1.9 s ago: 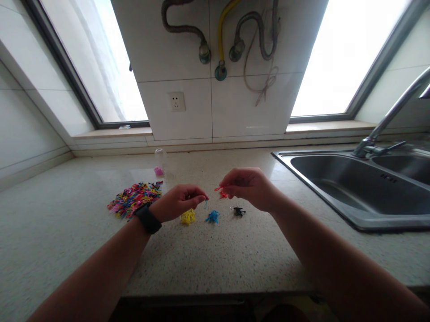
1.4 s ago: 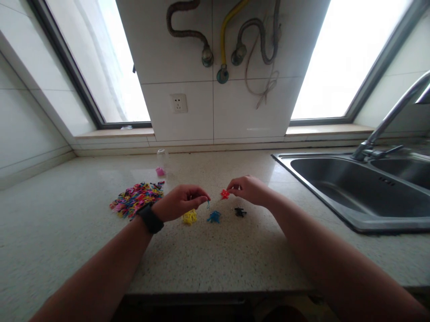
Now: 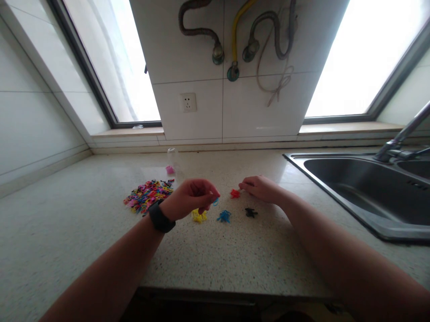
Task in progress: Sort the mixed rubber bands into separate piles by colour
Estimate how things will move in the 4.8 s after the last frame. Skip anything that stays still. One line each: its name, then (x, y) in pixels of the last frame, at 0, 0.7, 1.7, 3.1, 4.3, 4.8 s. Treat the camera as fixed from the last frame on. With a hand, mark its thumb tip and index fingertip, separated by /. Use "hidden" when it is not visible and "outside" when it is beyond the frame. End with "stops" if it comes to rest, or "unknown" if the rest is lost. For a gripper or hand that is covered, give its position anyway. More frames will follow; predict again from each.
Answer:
blue rubber band: (216, 203) (223, 195) (225, 208) (221, 212) stops
left hand: (218, 198)/(217, 197) (219, 198)/(219, 198) (224, 206)/(223, 208) (224, 209)/(218, 210) (220, 206)/(211, 209) (221, 211)/(214, 213)

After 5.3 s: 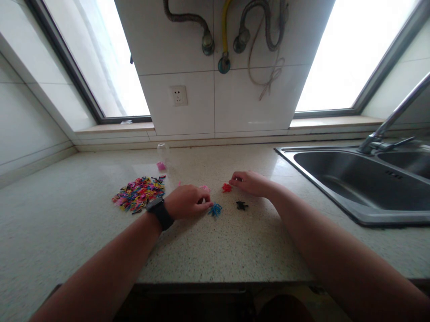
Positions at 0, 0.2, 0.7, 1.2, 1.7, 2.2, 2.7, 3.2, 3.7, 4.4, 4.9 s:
left hand: (212, 205)/(206, 207) (212, 205)/(208, 206) (210, 206)/(211, 206) (209, 207)/(212, 206) (199, 192)/(202, 191) (188, 182)/(189, 183) (193, 186)/(194, 187) (184, 178)/(186, 179) (149, 175)/(153, 172) (153, 178)/(154, 178) (167, 165)/(168, 166)

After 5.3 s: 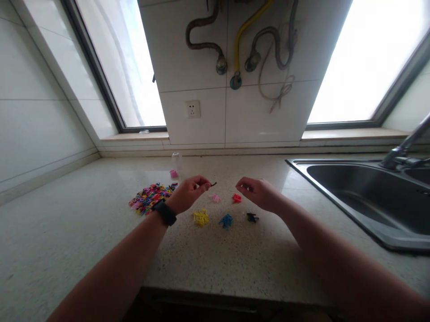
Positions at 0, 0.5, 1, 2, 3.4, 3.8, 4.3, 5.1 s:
black rubber band: (214, 184) (223, 195) (228, 187) (252, 216) hidden hidden hidden hidden
left hand: (210, 185)/(210, 188) (220, 194)/(221, 198) (216, 196)/(218, 199) (212, 197)/(212, 200) (206, 193)/(206, 195) (192, 183)/(194, 184) (168, 179)/(169, 178) (170, 187)/(170, 187)
right hand: (239, 188)/(238, 190) (228, 198)/(227, 197) (231, 190)/(229, 192) (259, 217)/(261, 220) (253, 206)/(263, 212) (247, 198)/(258, 202) stops

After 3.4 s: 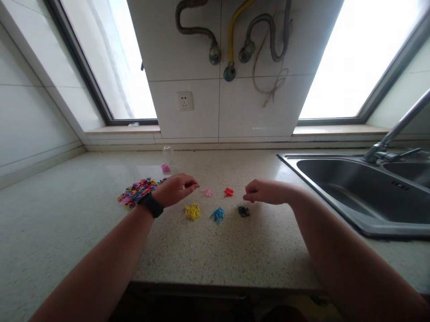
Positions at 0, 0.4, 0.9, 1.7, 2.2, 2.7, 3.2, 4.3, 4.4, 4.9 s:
black rubber band: hidden hidden hidden hidden (164, 178) (165, 173) (176, 173) (213, 187) stops
left hand: (198, 187)/(199, 189) (184, 177)/(186, 179) (159, 174)/(161, 173) (161, 181)/(162, 182) (161, 178)/(161, 179) (163, 174)/(163, 176) (174, 173)/(175, 174) (213, 188)/(212, 189) stops
right hand: (244, 199)/(254, 204) (239, 191)/(250, 196) (241, 188)/(249, 193) (241, 189)/(248, 194) (241, 190)/(247, 194) (241, 189)/(247, 194) (239, 188)/(244, 191) (215, 196)/(213, 186) (216, 193)/(214, 187) (217, 191)/(217, 190)

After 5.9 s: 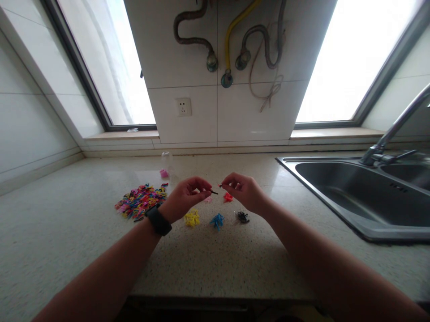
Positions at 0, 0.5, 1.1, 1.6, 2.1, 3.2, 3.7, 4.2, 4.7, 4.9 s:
black rubber band: (214, 192) (234, 208) (245, 216) (245, 216) hidden hidden hidden hidden hidden hidden
black rubber band: (221, 186) (224, 182) (228, 179) (227, 180) (228, 181) (224, 185) (226, 182) stops
left hand: (212, 194)/(210, 190) (230, 207)/(229, 202) (241, 218)/(242, 218) (244, 223)/(242, 221) (225, 202)/(222, 201) (216, 194)/(216, 193) (212, 191)/(213, 191) stops
right hand: (223, 187)/(223, 186) (226, 184)/(225, 183) (230, 179)/(229, 179) (230, 181)/(229, 181) (229, 183)/(228, 182) (225, 186)/(225, 185) (229, 184)/(231, 182) (234, 186)/(233, 183) (235, 183)/(232, 185) (235, 183)/(232, 186)

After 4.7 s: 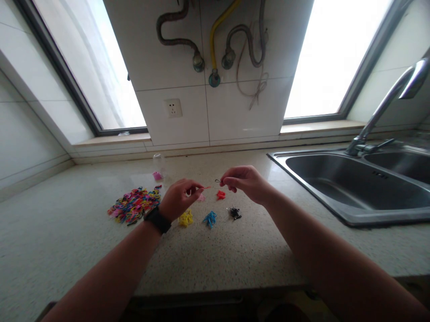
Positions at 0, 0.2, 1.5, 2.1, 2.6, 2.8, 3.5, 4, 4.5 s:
black rubber band: (218, 181) (217, 181) (234, 211) hidden hidden hidden hidden hidden hidden
red rubber band: (207, 188) (207, 188) (205, 188) (206, 186) (205, 186) (205, 184) (215, 188) (220, 195) hidden
left hand: (202, 191)/(203, 190) (202, 191)/(202, 190) (202, 192)/(202, 190) (202, 189)/(201, 190) (201, 186)/(204, 190) (202, 185)/(205, 190) (213, 190)/(213, 189) (220, 198)/(217, 199) (208, 192)/(209, 192)
right hand: (223, 180)/(221, 182) (223, 180)/(221, 184) (237, 211)/(243, 212) (232, 200)/(244, 208) (230, 195)/(243, 204) stops

